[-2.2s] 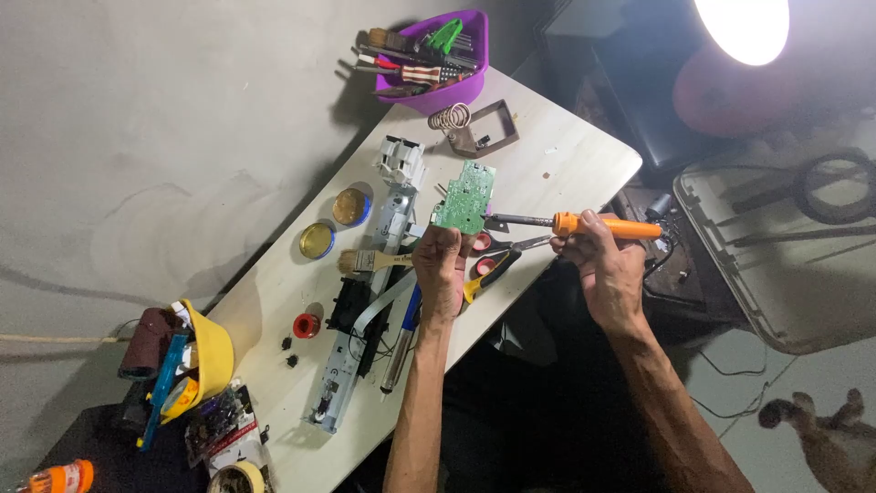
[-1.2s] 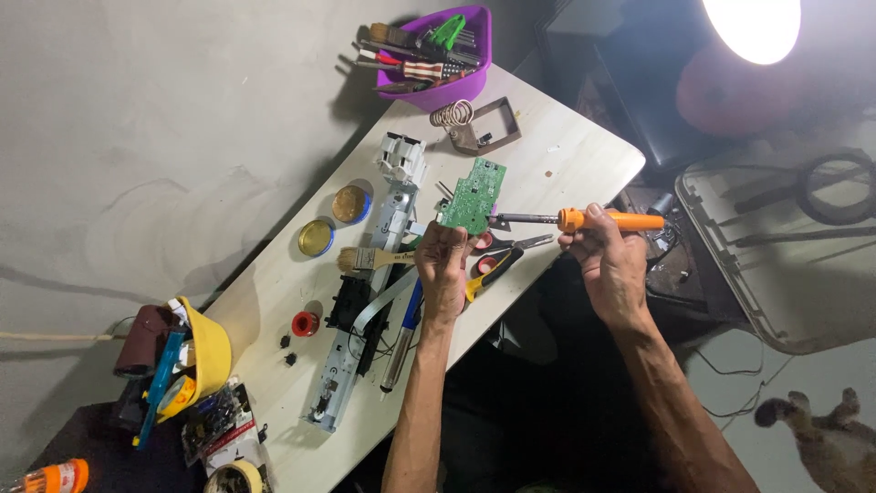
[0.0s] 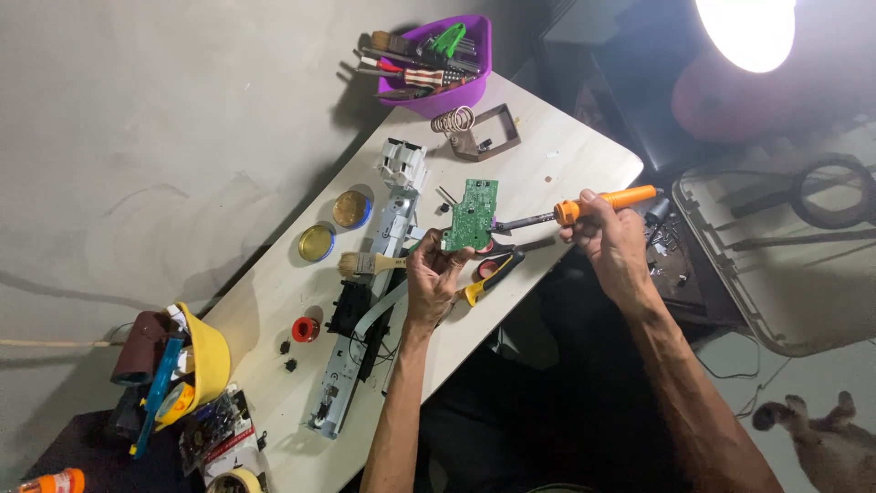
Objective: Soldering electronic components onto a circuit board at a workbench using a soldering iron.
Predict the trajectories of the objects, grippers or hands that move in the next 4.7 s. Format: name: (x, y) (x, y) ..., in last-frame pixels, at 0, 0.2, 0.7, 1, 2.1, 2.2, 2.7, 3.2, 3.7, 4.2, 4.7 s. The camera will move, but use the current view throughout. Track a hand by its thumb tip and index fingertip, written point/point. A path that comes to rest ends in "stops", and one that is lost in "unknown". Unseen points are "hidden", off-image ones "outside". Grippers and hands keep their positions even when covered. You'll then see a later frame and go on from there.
orange soldering iron: (576, 210) (575, 207) (579, 213) (579, 220) (569, 218) (570, 218) (570, 219) (581, 224) (559, 262) stops
right hand: (583, 192)/(579, 200) (583, 187)/(576, 198) (588, 195)/(578, 205) (591, 205)/(577, 214) (578, 202)/(566, 210) (578, 202)/(566, 212) (579, 205)/(565, 214) (600, 225)/(583, 232) (553, 264)/(560, 250) stops

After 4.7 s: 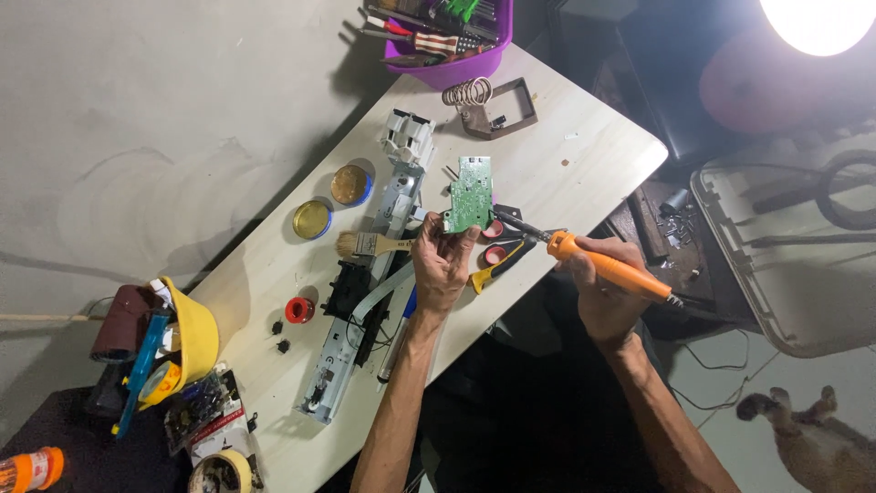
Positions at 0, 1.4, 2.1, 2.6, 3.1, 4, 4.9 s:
orange soldering iron: (576, 252) (554, 274) (552, 275) (552, 275) (554, 272) (561, 261) (573, 255)
right hand: (571, 249)/(583, 241) (543, 282)/(556, 264) (539, 284)/(551, 265) (540, 286)/(552, 264) (541, 279)/(556, 263) (549, 259)/(562, 248) (571, 250)/(583, 248)

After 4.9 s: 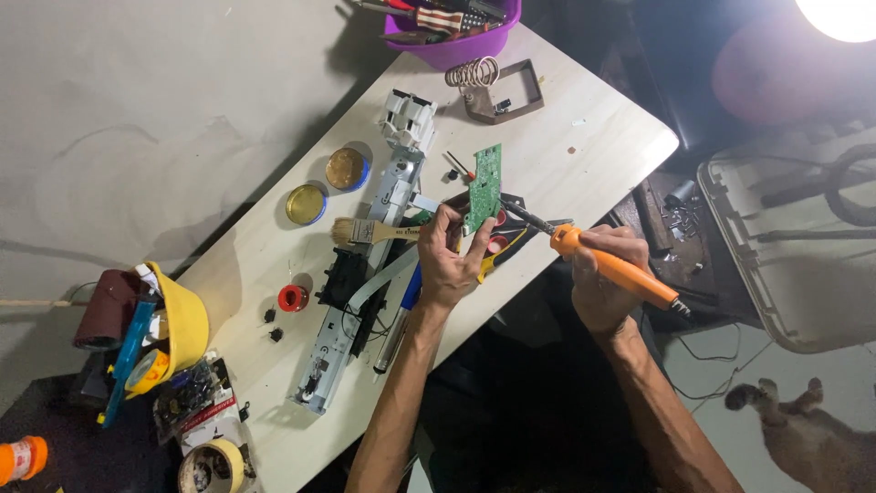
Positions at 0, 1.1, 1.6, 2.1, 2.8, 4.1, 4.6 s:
green circuit board: (485, 188) (484, 187) (488, 189) (487, 188) (497, 196) (508, 196) (505, 201)
orange soldering iron: (580, 248) (582, 244) (604, 218) (611, 205) (618, 210) (593, 175) (585, 184)
left hand: (492, 223)/(470, 229) (490, 222)/(471, 230) (492, 222)/(475, 226) (488, 226)/(471, 227) (505, 234)/(478, 232) (518, 227)/(493, 227) (513, 237)/(490, 232)
right hand: (578, 243)/(591, 241) (582, 243)/(597, 240) (624, 208)/(605, 206) (629, 198)/(607, 215) (636, 197)/(617, 198) (589, 161)/(595, 171) (572, 175)/(586, 183)

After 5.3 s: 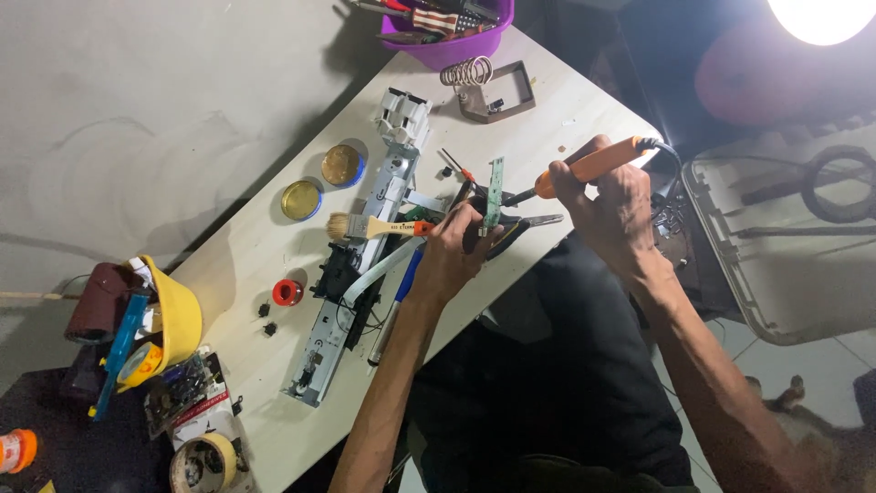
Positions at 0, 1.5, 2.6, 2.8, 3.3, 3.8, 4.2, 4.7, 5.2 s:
orange soldering iron: (565, 175) (551, 176) (549, 175) (549, 175) (550, 175) (553, 180) (563, 179) (583, 189) (588, 210)
right hand: (556, 166)/(575, 175) (536, 174)/(551, 173) (534, 174)/(546, 172) (532, 171)/(544, 172) (532, 171)/(548, 170) (534, 181)/(549, 176) (549, 175)/(559, 173) (580, 182)/(577, 180) (583, 203)/(580, 197)

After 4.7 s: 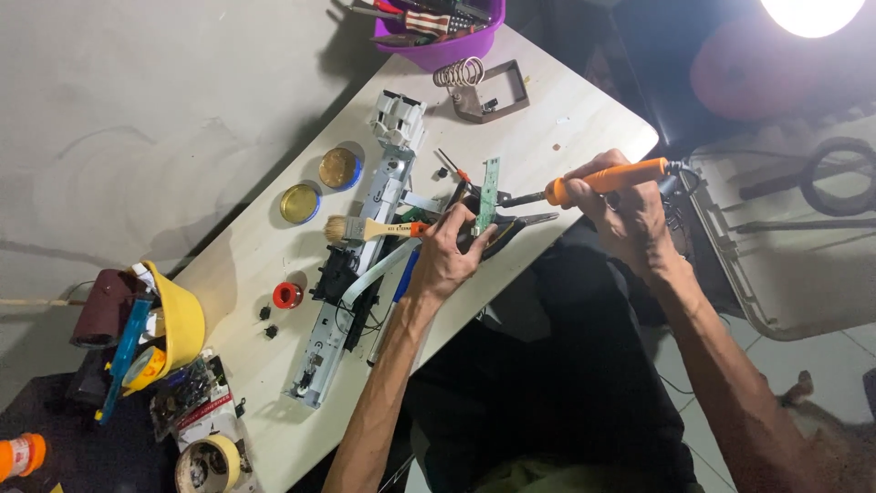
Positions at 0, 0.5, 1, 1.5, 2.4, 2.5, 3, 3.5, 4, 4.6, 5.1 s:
orange soldering iron: (576, 188) (582, 208) (607, 213) (594, 209) (595, 209) (595, 209) (594, 209) (589, 217) (589, 217) (583, 227) (595, 210)
right hand: (573, 181)/(571, 178) (576, 201)/(574, 195) (611, 197)/(600, 200) (596, 194)/(586, 198) (597, 196)/(590, 200) (596, 196)/(589, 200) (595, 196)/(587, 200) (588, 207)/(584, 203) (583, 207)/(582, 203) (566, 218)/(574, 216) (586, 202)/(581, 204)

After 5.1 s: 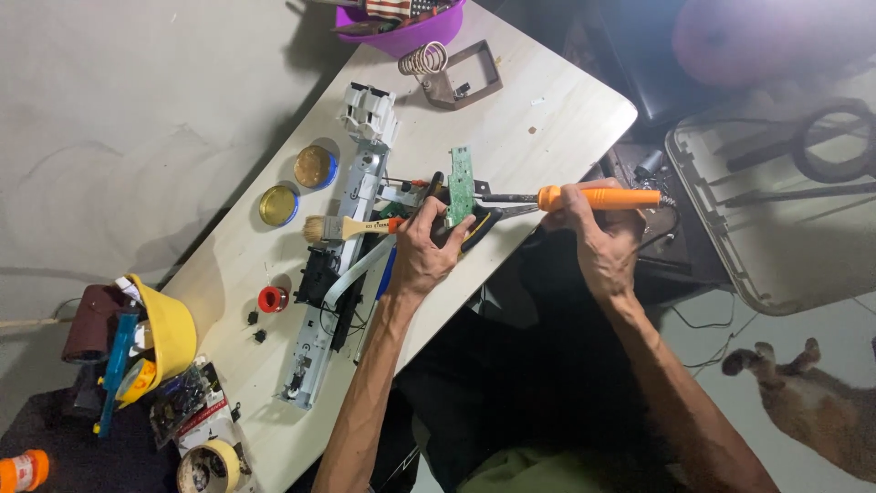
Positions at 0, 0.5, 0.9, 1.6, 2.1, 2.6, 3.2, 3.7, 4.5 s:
orange soldering iron: (568, 197) (573, 195) (575, 205) (574, 205) (574, 204) (573, 204) (572, 205) (572, 205) (564, 215)
right hand: (558, 190)/(554, 191) (571, 190)/(565, 194) (570, 193)/(566, 192) (568, 194)/(565, 191) (566, 194)/(564, 194) (566, 194)/(564, 194) (569, 194)/(564, 194) (568, 192)/(564, 194) (551, 211)/(557, 203)

